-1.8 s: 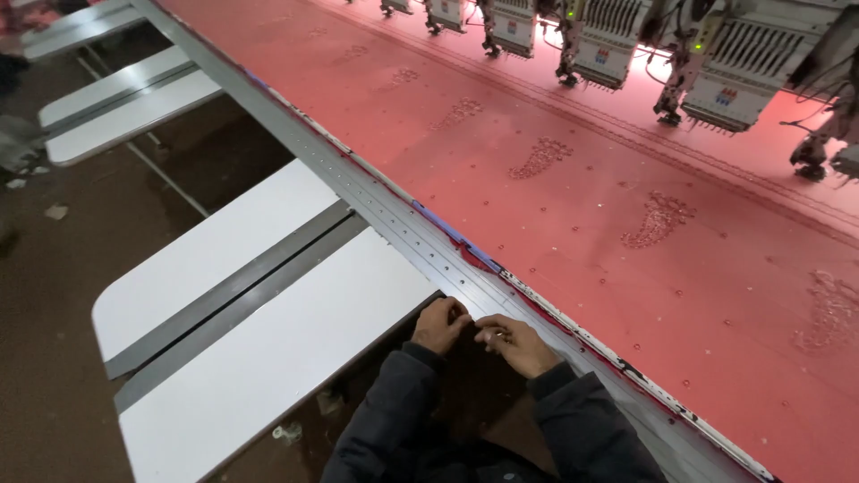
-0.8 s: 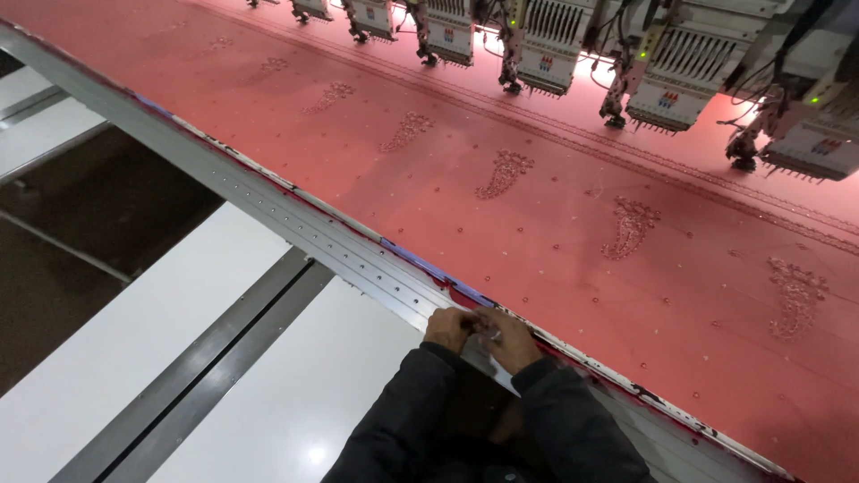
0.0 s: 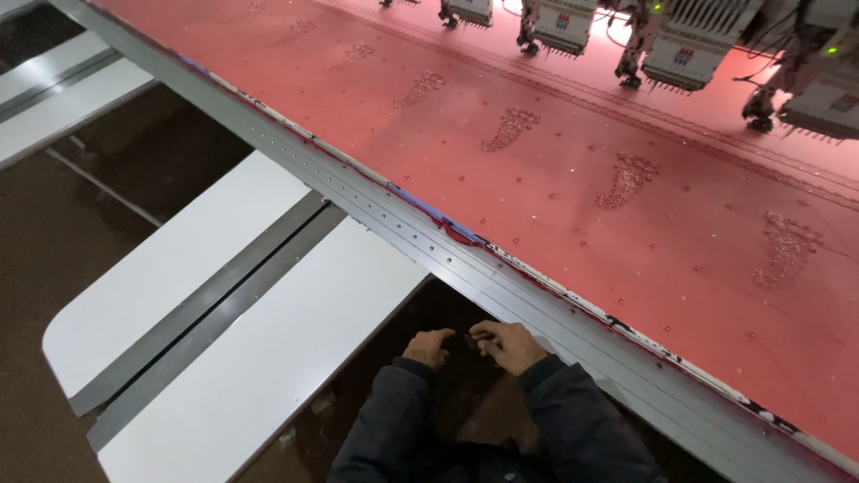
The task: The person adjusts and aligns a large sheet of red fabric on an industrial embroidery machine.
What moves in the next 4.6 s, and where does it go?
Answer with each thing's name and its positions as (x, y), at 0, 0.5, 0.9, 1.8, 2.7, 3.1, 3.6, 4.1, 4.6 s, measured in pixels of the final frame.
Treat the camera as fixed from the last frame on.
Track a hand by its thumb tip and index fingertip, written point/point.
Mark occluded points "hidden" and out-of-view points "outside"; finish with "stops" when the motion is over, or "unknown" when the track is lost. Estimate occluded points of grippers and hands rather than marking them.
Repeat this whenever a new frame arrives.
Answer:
left hand: (446, 351)/(453, 332) (433, 334)/(439, 330) (456, 335)/(458, 331) (520, 246)/(524, 237) (536, 233)/(532, 236) (510, 224)/(510, 226) (497, 213)/(500, 214) (502, 215)/(504, 215) (548, 269)/(545, 258)
right hand: (482, 340)/(470, 332) (468, 344)/(459, 341) (487, 348)/(481, 345) (568, 271)/(559, 269) (547, 263)/(545, 263) (514, 261)/(513, 251) (510, 249)/(503, 239) (512, 243)/(505, 242) (583, 277)/(575, 275)

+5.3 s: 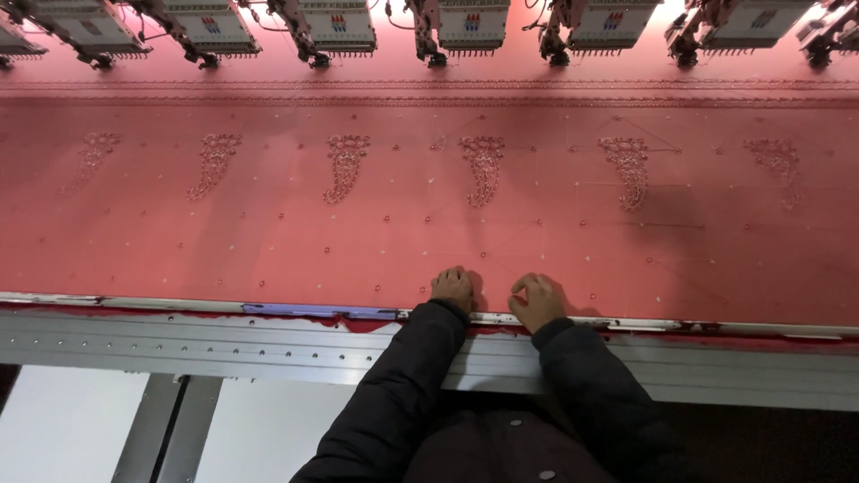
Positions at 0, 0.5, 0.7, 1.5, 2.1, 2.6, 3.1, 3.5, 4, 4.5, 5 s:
left hand: (477, 304)/(465, 287) (471, 295)/(463, 282) (470, 294)/(460, 282) (466, 293)/(464, 285) (475, 294)/(471, 290) (477, 294)/(467, 297) (444, 286)/(450, 288) (428, 288)/(432, 292) (411, 266)/(418, 268) (462, 284)/(444, 268) (454, 277)/(462, 281)
right hand: (509, 299)/(515, 291) (534, 291)/(540, 290) (529, 293)/(534, 289) (491, 300)/(495, 288) (495, 300)/(496, 308) (497, 299)/(498, 307) (536, 300)/(526, 310) (526, 282)/(529, 285) (500, 284)/(509, 278) (497, 278)/(490, 284) (527, 276)/(526, 285)

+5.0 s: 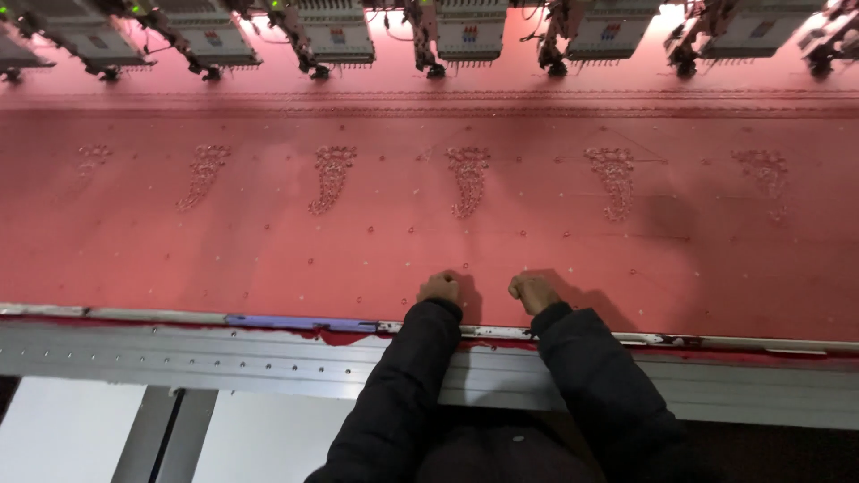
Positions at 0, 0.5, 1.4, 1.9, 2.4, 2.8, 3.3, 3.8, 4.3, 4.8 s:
left hand: (448, 286)/(457, 290) (456, 265)/(475, 261) (416, 278)/(406, 284) (424, 258)/(420, 259) (445, 290)/(442, 299) (445, 252)/(453, 252) (451, 287)/(439, 255) (460, 280)/(454, 276) (475, 290)/(475, 290) (456, 270)/(464, 275)
right hand: (521, 285)/(520, 294) (570, 291)/(565, 291) (513, 289)/(514, 294) (514, 291)/(510, 295) (507, 280)/(501, 285) (489, 275)/(487, 279) (496, 289)/(507, 278) (507, 283)/(509, 282) (500, 282)/(498, 294) (548, 254)/(551, 256)

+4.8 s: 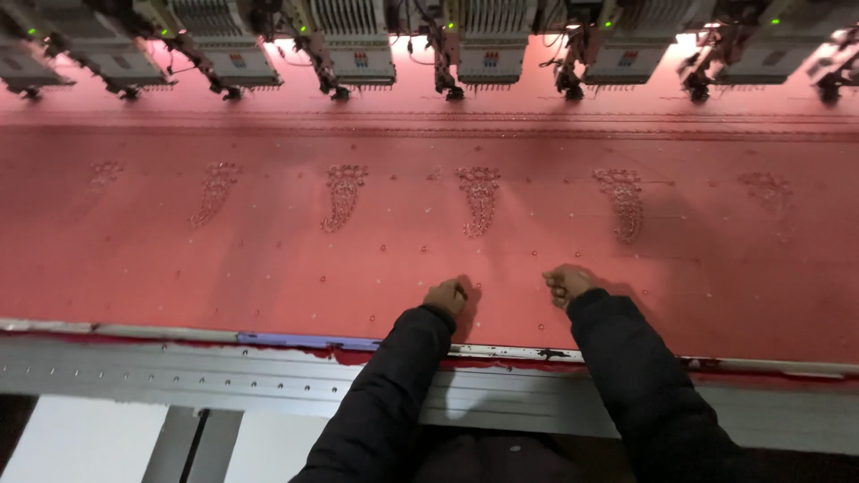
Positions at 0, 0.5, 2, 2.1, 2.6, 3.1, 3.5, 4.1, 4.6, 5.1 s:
left hand: (457, 293)/(465, 298) (458, 290)/(465, 292) (442, 281)/(445, 284) (448, 280)/(448, 284) (462, 268)/(458, 274) (457, 264)/(458, 269) (454, 266)/(457, 260) (427, 282)/(433, 280) (460, 254)/(457, 249) (461, 258)/(456, 251)
right hand: (548, 279)/(551, 281) (530, 277)/(531, 281) (534, 291)/(521, 288) (520, 278)/(509, 277) (501, 267)/(503, 271) (510, 266)/(511, 267) (515, 267)/(512, 260) (532, 272)/(524, 276) (502, 257)/(503, 252) (490, 266)/(498, 251)

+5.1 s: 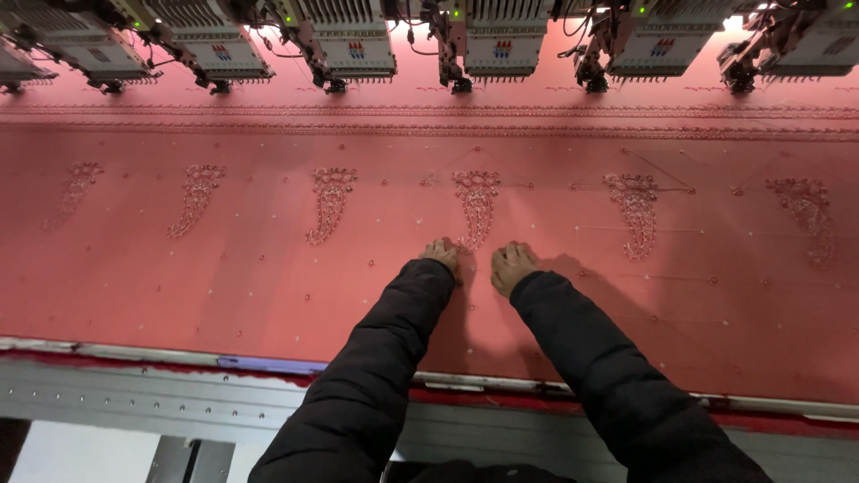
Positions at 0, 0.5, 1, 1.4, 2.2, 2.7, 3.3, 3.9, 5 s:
left hand: (459, 263)/(454, 255) (464, 271)/(460, 254) (463, 272)/(464, 268) (444, 278)/(441, 274) (471, 283)/(466, 269) (441, 282)/(433, 264) (451, 270)/(451, 259) (465, 275)/(462, 256) (447, 274)/(437, 275)
right hand: (490, 273)/(499, 257) (487, 272)/(484, 264) (475, 279)/(478, 276) (501, 277)/(499, 278) (519, 289)/(519, 282) (476, 282)/(489, 263) (482, 276)/(483, 268) (469, 280)/(473, 271) (482, 289)/(478, 300)

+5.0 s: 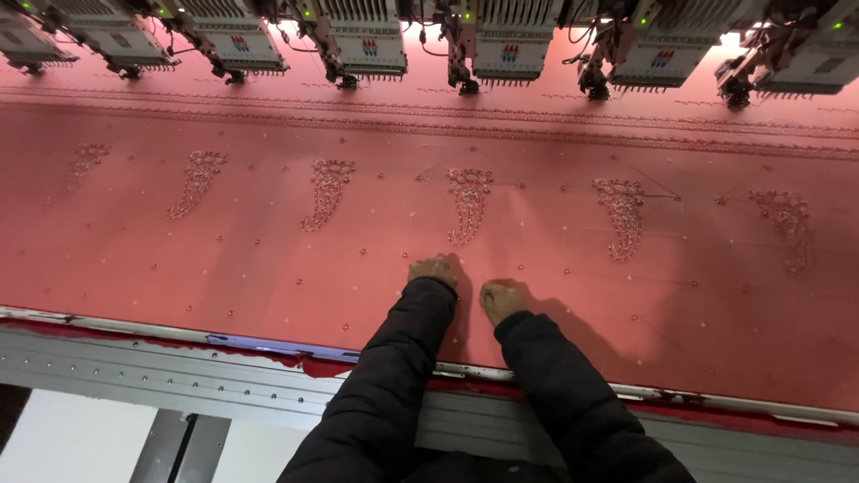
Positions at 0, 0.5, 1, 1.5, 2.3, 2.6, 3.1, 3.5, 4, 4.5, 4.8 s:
left hand: (453, 275)/(443, 275) (410, 253)/(403, 239) (419, 258)/(415, 258) (446, 290)/(444, 293) (477, 285)/(490, 271) (464, 271)/(473, 264) (423, 263)/(430, 258) (394, 249)/(396, 246) (407, 225)/(395, 230) (398, 220)/(400, 223) (403, 227)/(409, 230)
right hand: (488, 290)/(482, 301) (484, 298)/(480, 307) (487, 295)/(483, 305) (485, 298)/(483, 307) (465, 291)/(472, 291) (488, 280)/(486, 287) (528, 252)/(521, 251) (487, 238)/(492, 243) (499, 223)/(496, 226) (513, 229)/(499, 224) (522, 236)/(514, 234)

